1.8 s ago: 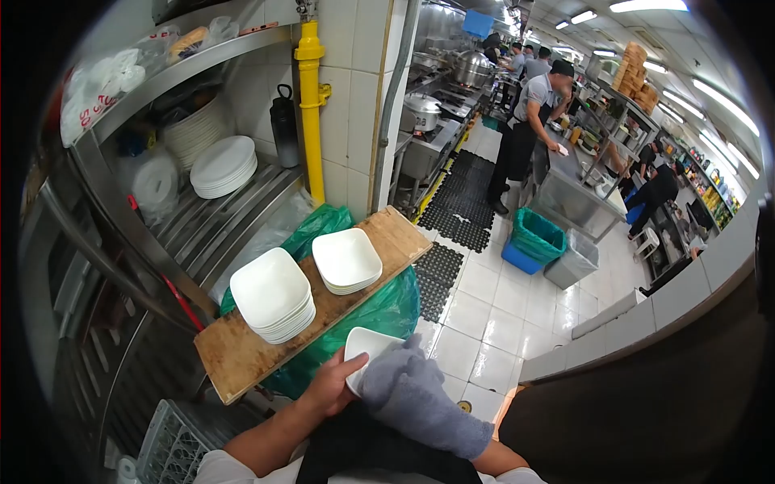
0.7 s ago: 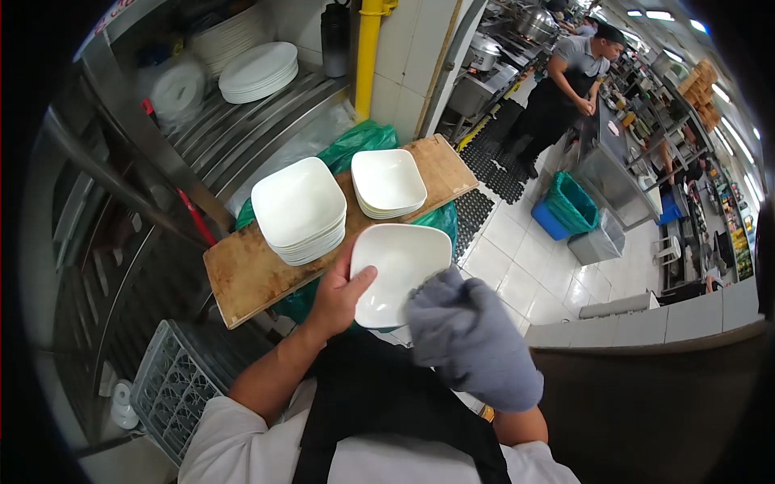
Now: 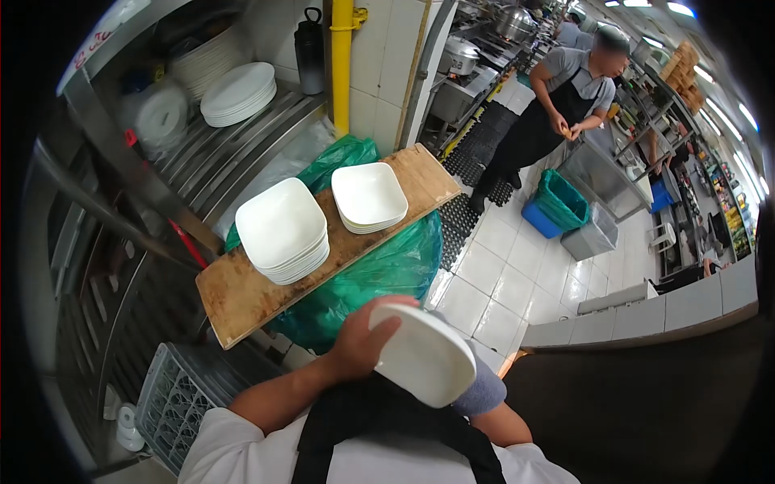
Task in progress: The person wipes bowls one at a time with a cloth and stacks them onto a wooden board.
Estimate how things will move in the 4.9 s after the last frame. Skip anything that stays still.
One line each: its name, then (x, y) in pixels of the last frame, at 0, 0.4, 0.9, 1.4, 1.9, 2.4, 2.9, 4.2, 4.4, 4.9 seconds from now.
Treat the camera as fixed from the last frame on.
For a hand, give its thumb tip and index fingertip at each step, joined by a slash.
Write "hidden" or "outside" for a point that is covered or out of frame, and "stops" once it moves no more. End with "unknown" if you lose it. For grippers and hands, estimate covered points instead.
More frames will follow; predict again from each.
grey-blue cloth: (481, 385) (462, 304) (445, 215) (429, 219) (486, 279) (482, 360) hidden (470, 334) (467, 338) (455, 345)
white square bowl: (423, 355) (407, 254) (387, 184) (371, 189) stops
left hand: (395, 318)/(403, 291) (381, 252)/(365, 223) (373, 202)/(329, 187) (369, 214)/(332, 193) (374, 265)/(348, 235) (309, 458)/(321, 432) unknown
right hand: (416, 358)/(417, 328) (432, 299)/(443, 290) (423, 195)/(424, 190) (406, 201)/(412, 192) (455, 265)/(459, 247) (457, 353)/(455, 337) unknown

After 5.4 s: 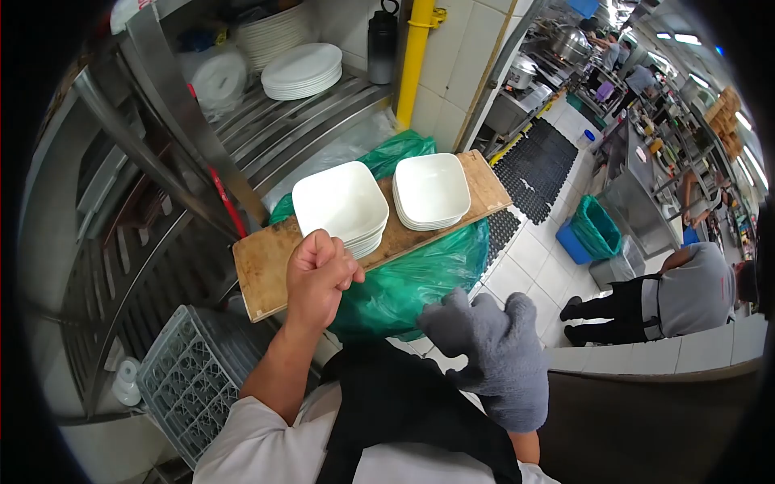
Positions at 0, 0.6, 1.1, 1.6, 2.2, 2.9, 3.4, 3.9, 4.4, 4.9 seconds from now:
grey-blue cloth: (496, 353) (498, 358) (489, 356) (484, 352) (483, 352) (480, 351) (480, 352) (475, 349) stops
left hand: (351, 257)/(321, 264) (391, 264)/(356, 267) (371, 266)/(337, 264) (371, 266)/(335, 268) (361, 257)/(328, 266) (353, 257)/(322, 268) (380, 261)/(361, 270) (376, 280)/(390, 225) (373, 284)/(384, 217) (355, 272)/(366, 198)
right hand: (468, 349)/(468, 293) (476, 337)/(464, 302) (473, 338)/(456, 307) (467, 336)/(451, 303) (466, 334)/(451, 298) (463, 333)/(452, 297) (466, 334)/(455, 298) (460, 330)/(444, 293) (458, 335)/(443, 296) (452, 335)/(436, 299)

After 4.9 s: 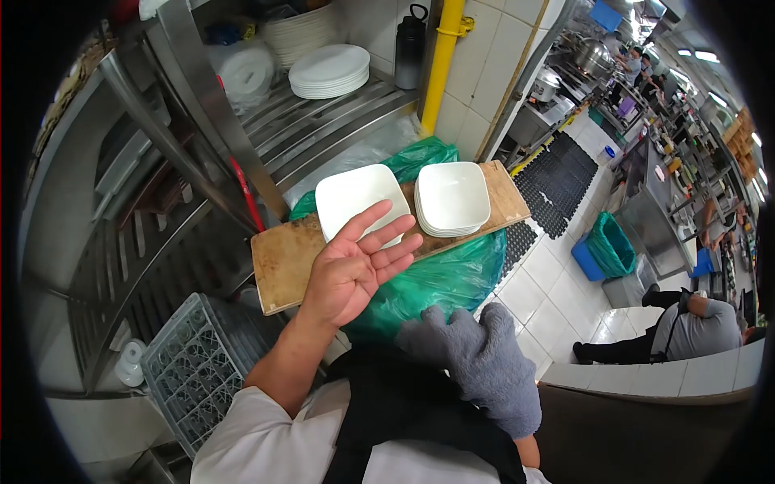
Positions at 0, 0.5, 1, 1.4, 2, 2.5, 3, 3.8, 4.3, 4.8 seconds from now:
grey-blue cloth: (481, 359) (486, 363) (480, 367) (470, 362) (462, 362) (492, 345) (530, 363) (537, 359) (535, 365) (522, 362)
left hand: (374, 273)/(389, 200) (330, 220)/(393, 204) (373, 258)/(345, 261) (363, 243)/(335, 254) (347, 248)/(325, 260) (335, 249)/(315, 261) (350, 235)/(340, 250) (372, 231)/(368, 250) (380, 254)/(363, 252) (377, 264)/(389, 202)
right hand: (464, 342)/(451, 305) (458, 340)/(458, 311) (455, 337)/(455, 311) (445, 338)/(445, 312) (426, 339)/(426, 320) (472, 348)/(458, 297) (488, 371)/(512, 311) (501, 359)/(525, 321) (495, 356)/(481, 342) (484, 347)/(465, 331)

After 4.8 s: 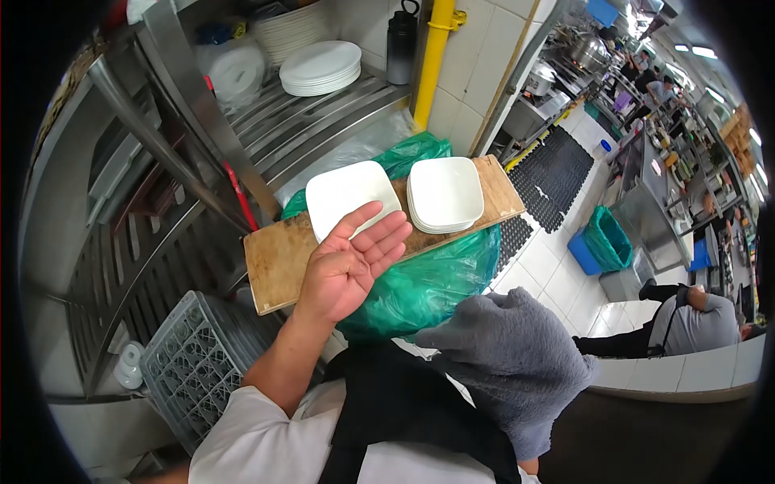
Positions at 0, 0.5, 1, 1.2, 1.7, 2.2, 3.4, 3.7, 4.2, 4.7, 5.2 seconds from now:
grey-blue cloth: (513, 361) (504, 359) (503, 362) (517, 363) (528, 379) (557, 384) (532, 312) (481, 322) (479, 340) (489, 353) (504, 324)
white square bowl: (352, 201) (352, 201) (352, 201) (352, 201) (352, 201) (361, 203) (474, 306) (452, 273) (453, 279) (430, 309) (442, 303)
left hand: (366, 262)/(378, 199) (349, 239)/(327, 252) (352, 235)/(323, 246) (379, 241)/(369, 236) (364, 241)/(359, 241) (363, 247)/(365, 231) (464, 343)/(477, 337) (458, 304)/(463, 292) (442, 306)/(452, 287) (413, 274)/(442, 285) (425, 280)/(445, 269)
right hand: (475, 346)/(455, 330) (454, 344)/(458, 324) (466, 341)/(448, 323) (481, 351)/(461, 336) (492, 354)/(489, 342) (524, 355)/(520, 345) (483, 294)/(499, 255) (442, 314)/(464, 281) (447, 305)/(469, 268) (465, 319)/(482, 296) (466, 316)/(483, 302)

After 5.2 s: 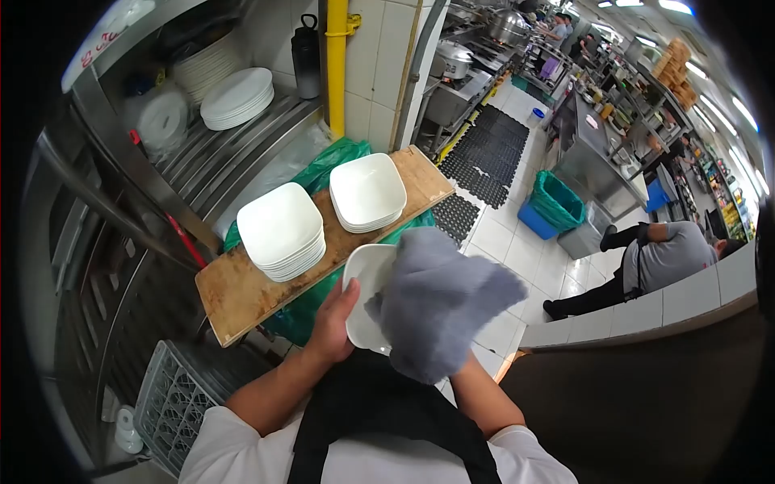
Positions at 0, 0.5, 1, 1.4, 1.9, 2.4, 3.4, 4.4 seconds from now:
grey-blue cloth: (441, 302) (406, 318) (405, 337) (454, 320) (447, 332) (438, 209) (445, 294) (487, 315)
white square bowl: (379, 296) (365, 284) (373, 292) (390, 338) (382, 297) (393, 182) (368, 190) (367, 188)
left hand: (353, 277)/(374, 262) (334, 268)/(354, 256) (341, 269)/(362, 265) (363, 311)/(372, 272) (348, 278)/(350, 270) (328, 227)/(317, 192) (341, 176)/(345, 181) (280, 262)/(276, 259)
right hand: (400, 303)/(412, 285) (373, 318)/(374, 278) (385, 353)/(372, 318) (406, 349)/(405, 302) (414, 338)/(415, 287) (418, 179)/(420, 166) (436, 270)/(440, 268) (479, 314)/(481, 286)

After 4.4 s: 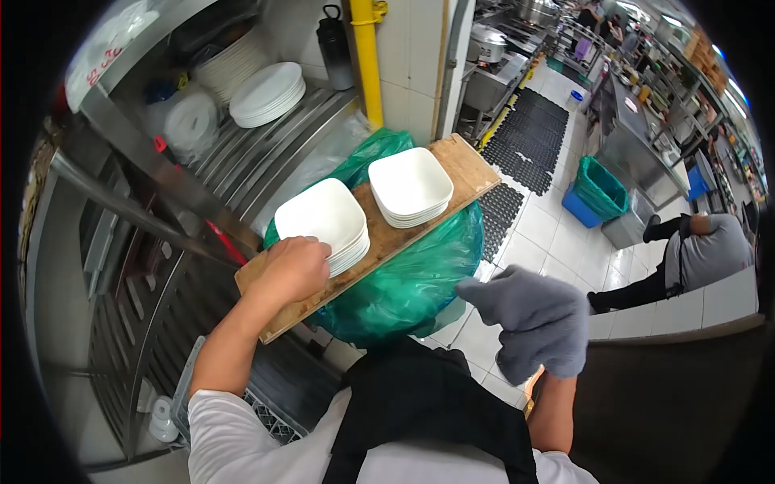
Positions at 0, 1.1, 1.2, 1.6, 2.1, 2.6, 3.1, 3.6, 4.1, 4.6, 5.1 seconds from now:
grey-blue cloth: (535, 317) (506, 337) (455, 334) (504, 291) (476, 284) (474, 325) (462, 332) (447, 306) (424, 309) (457, 356) (434, 399)
white square bowl: (320, 218) (410, 252) (435, 249) (440, 284) (432, 275) (424, 265) (415, 289) (400, 301) (406, 292) (410, 313) (375, 351)
left hand: (322, 262)/(318, 258) (406, 276)/(421, 262) (434, 304)/(438, 280) (431, 320)/(450, 311) (456, 315)/(462, 284) (399, 280)/(420, 260) (385, 266)/(421, 268) (398, 280)/(416, 261) (366, 289)/(378, 262) (371, 318)/(378, 295) (360, 388)/(356, 361)
right hand: (528, 316)/(530, 286) (492, 291)/(486, 268) (450, 306)/(450, 273) (457, 264)/(462, 223) (447, 274)/(450, 250) (426, 306)/(449, 249) (448, 325)/(460, 299) (425, 320)/(426, 290) (388, 306)/(384, 281) (430, 362)/(416, 340) (408, 402)/(391, 397)

